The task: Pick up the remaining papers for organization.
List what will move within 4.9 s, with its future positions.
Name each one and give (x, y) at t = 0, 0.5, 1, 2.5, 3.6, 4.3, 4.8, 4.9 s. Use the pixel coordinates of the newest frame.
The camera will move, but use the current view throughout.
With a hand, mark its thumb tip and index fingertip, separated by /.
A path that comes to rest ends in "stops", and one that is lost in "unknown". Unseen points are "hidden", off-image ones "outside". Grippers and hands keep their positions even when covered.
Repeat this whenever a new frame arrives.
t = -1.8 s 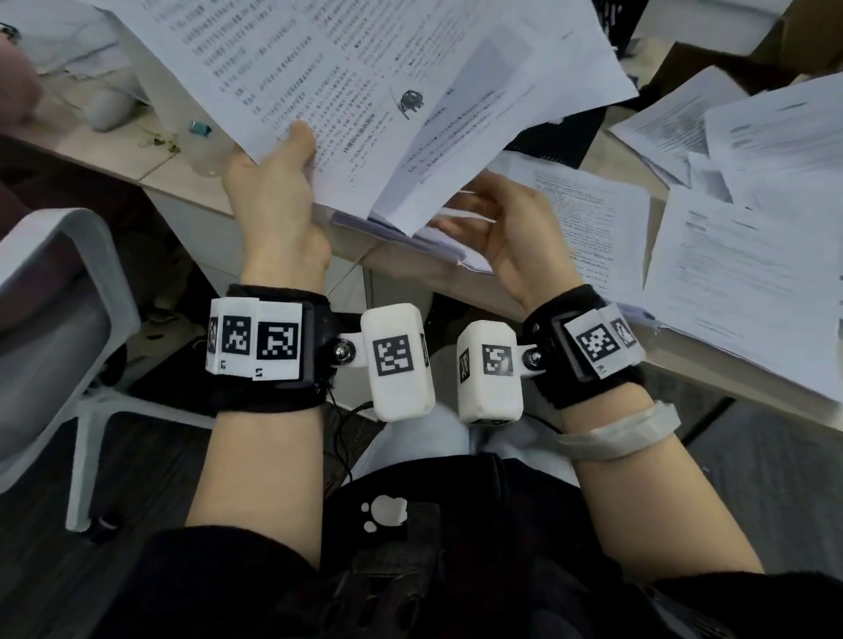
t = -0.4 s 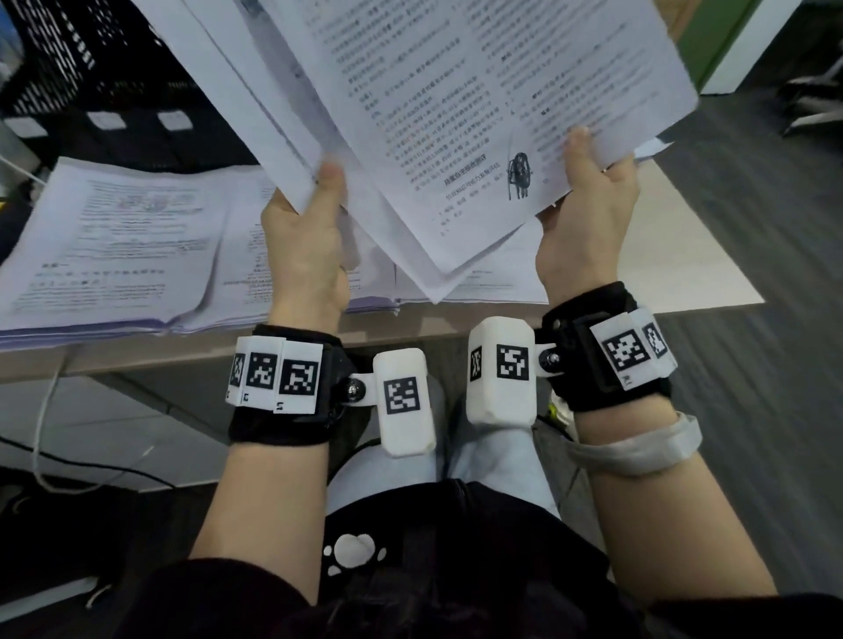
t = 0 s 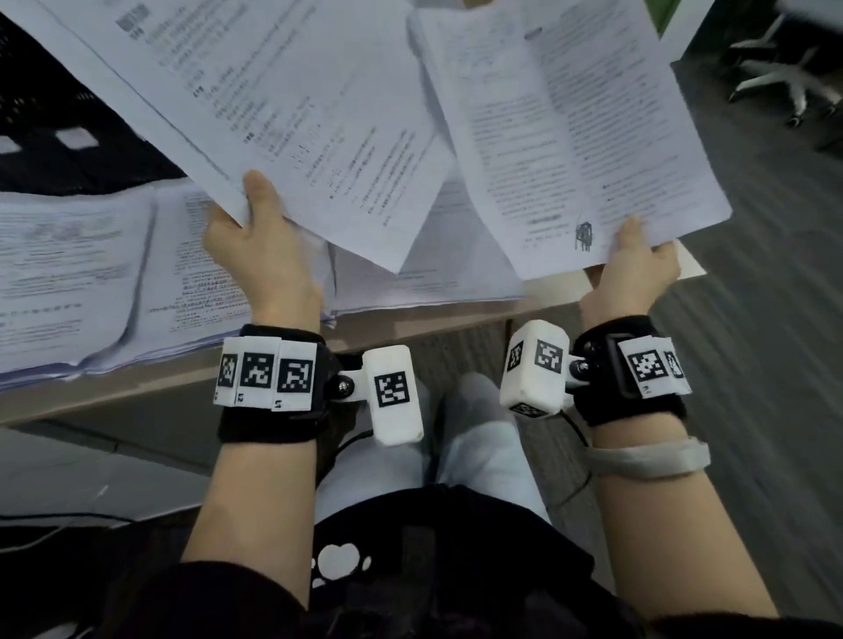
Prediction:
two-column printed sheet with dark doodle: (569, 132) (593, 208) (584, 212) (602, 206) stops
printed worksheet with grey headings: (290, 92) (337, 97) (389, 95) (441, 214) hidden hidden hidden hidden
printed worksheet with formulas: hidden hidden hidden (113, 114) (357, 100) (367, 157) (424, 158) (422, 173)
printed sheet with large handwritten-style lines: hidden hidden hidden hidden hidden hidden (187, 85) (172, 76)
left hand: (256, 175)/(255, 165) (309, 173)/(313, 164) (355, 162)/(359, 152) (150, 225)/(133, 206) (243, 224)/(213, 205) (195, 227)/(211, 228) (97, 197)/(119, 176) (89, 189)/(111, 171)
right hand: (621, 220)/(624, 215) (654, 262)/(648, 259) (672, 251)/(647, 284) (484, 274)/(500, 282) (398, 211)/(390, 208) (454, 203)/(453, 212) (517, 202)/(492, 195) (514, 205)/(494, 193)

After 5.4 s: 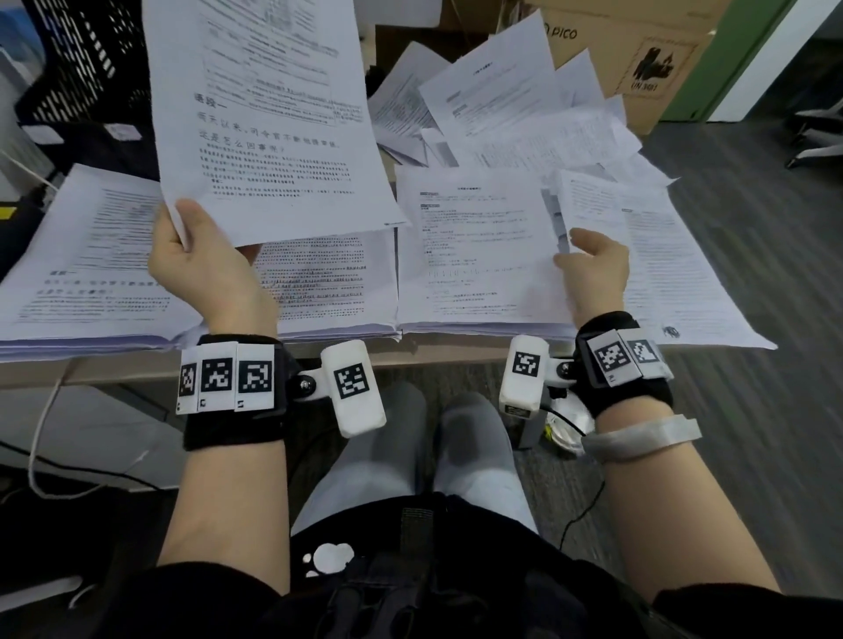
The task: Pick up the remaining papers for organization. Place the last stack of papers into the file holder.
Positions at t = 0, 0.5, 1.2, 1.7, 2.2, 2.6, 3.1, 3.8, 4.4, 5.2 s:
printed sheet with large handwritten-style lines: (263, 105) (265, 130) (114, 242) (149, 261) stops
two-column printed sheet with round doodle: hidden hidden hidden hidden hidden hidden (543, 139) (543, 139) (543, 137) (566, 99)
printed worksheet with grey headings: (490, 86) (490, 86) (490, 86) (490, 86) (490, 86) (490, 86) (490, 86) (490, 86) (496, 75) (544, 35)
left hand: (191, 201)/(213, 186) (115, 229)/(122, 215) outside outside (216, 123)/(214, 109) (413, 86)/(415, 86) (469, 147)/(467, 140) (460, 152)/(443, 152) (475, 145)/(473, 144) (486, 84)/(486, 88)
right hand: (559, 259)/(566, 234) (340, 221)/(347, 245) (159, 281)/(156, 294) (163, 281)/(185, 259) (293, 184)/(302, 168) (465, 142)/(487, 118) (528, 202)/(601, 175) (514, 242)/(599, 221) stops

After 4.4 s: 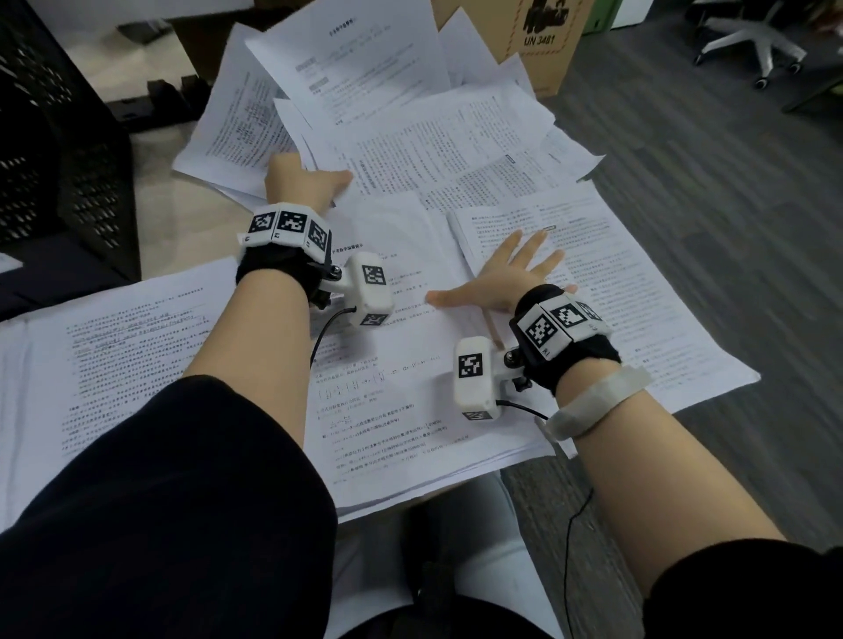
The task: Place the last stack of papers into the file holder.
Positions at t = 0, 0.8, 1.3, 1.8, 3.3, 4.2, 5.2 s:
two-column printed sheet with round doodle: (428, 148) (442, 100) (352, 10) outside (532, 242) (374, 252) (604, 253)
printed worksheet with grey headings: (349, 66) (394, 3) hidden hidden (78, 113) outside (294, 129)
left hand: (345, 175)/(342, 172) (328, 98)/(331, 102) outside/(176, 14) outside (146, 339)/(177, 298) (120, 325)/(135, 320) (290, 260)/(285, 232)
right hand: (423, 304)/(519, 240) (418, 304)/(520, 238) (423, 303)/(524, 238) (454, 215)/(506, 208) (543, 310)/(530, 315) (466, 416)/(471, 386) (743, 332)/(725, 319)

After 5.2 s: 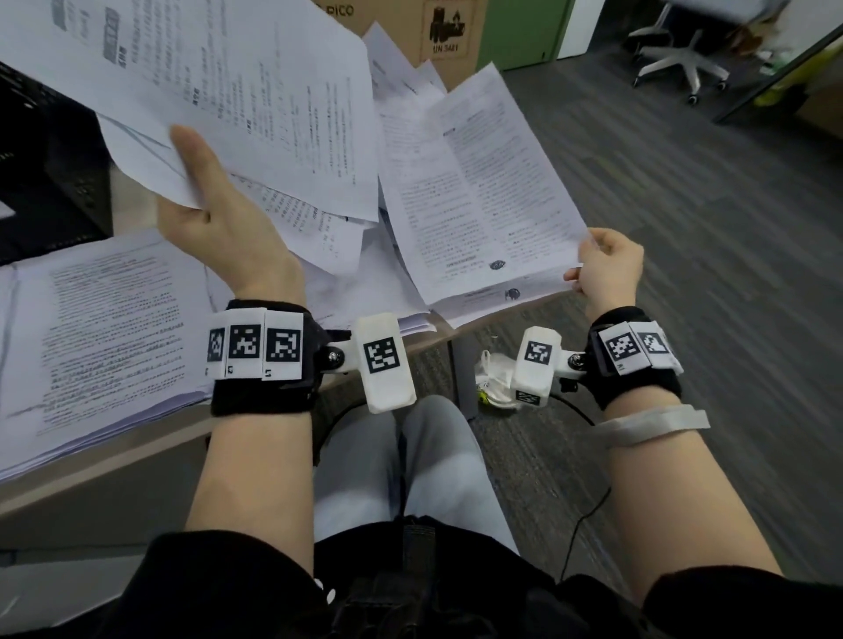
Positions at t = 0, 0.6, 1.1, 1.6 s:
two-column printed sheet with round doodle: (481, 191) (485, 233) stops
printed worksheet with grey headings: (217, 86) (254, 90) (286, 94) (283, 131)
creased sheet with dense text: (296, 224) (323, 230) (346, 235) (287, 290)
right hand: (588, 243)/(574, 234) (597, 260)/(578, 245) (552, 221)/(545, 212) (435, 203)/(444, 216)

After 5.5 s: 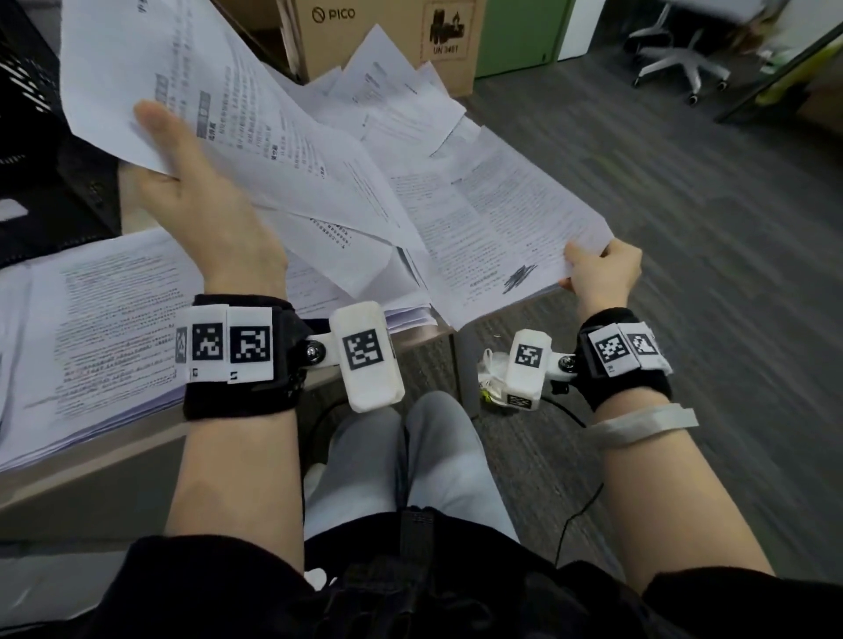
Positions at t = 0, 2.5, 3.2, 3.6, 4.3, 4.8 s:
printed worksheet with grey headings: hidden (3, 246) (127, 180) (147, 177) (223, 311) (209, 311)
creased sheet with dense text: hidden (122, 362) outside outside outside outside
right hand: (569, 247)/(572, 261) (297, 250)/(310, 230) (275, 219)/(286, 194) (312, 210)/(315, 195) (308, 313)/(336, 278) (343, 290)/(347, 295)

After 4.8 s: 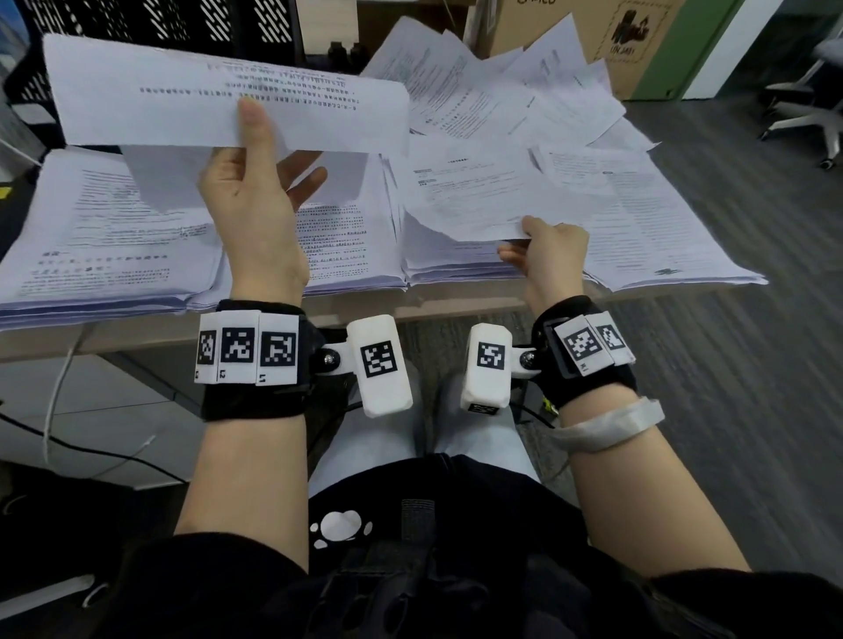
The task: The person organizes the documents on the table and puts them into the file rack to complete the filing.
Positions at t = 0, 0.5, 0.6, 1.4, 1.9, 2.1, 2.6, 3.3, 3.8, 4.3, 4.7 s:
printed worksheet with grey headings: (481, 191) (440, 223) stops
creased sheet with dense text: (244, 112) (270, 116) (280, 111) (364, 178) (360, 172) (375, 152) (308, 115) (264, 151) (311, 209) (299, 213) (277, 210)
left hand: (251, 109)/(275, 115) (274, 117)/(296, 118) (299, 121)/(318, 117) (275, 189)/(252, 148) (230, 206)/(220, 186) (256, 224)/(226, 202) (170, 161)/(158, 149) (247, 210)/(220, 170) (245, 211)/(185, 196) (226, 235)/(212, 203) (203, 222)/(207, 215)
right hand: (523, 230)/(537, 231) (488, 184)/(455, 244) (494, 154)/(444, 213) (446, 178)/(468, 134) (474, 160)/(475, 156) (482, 152)/(489, 153) (466, 168)/(470, 161) (349, 206)/(348, 205) (408, 228)/(415, 218) (396, 228)/(406, 228) (405, 241)/(404, 247)

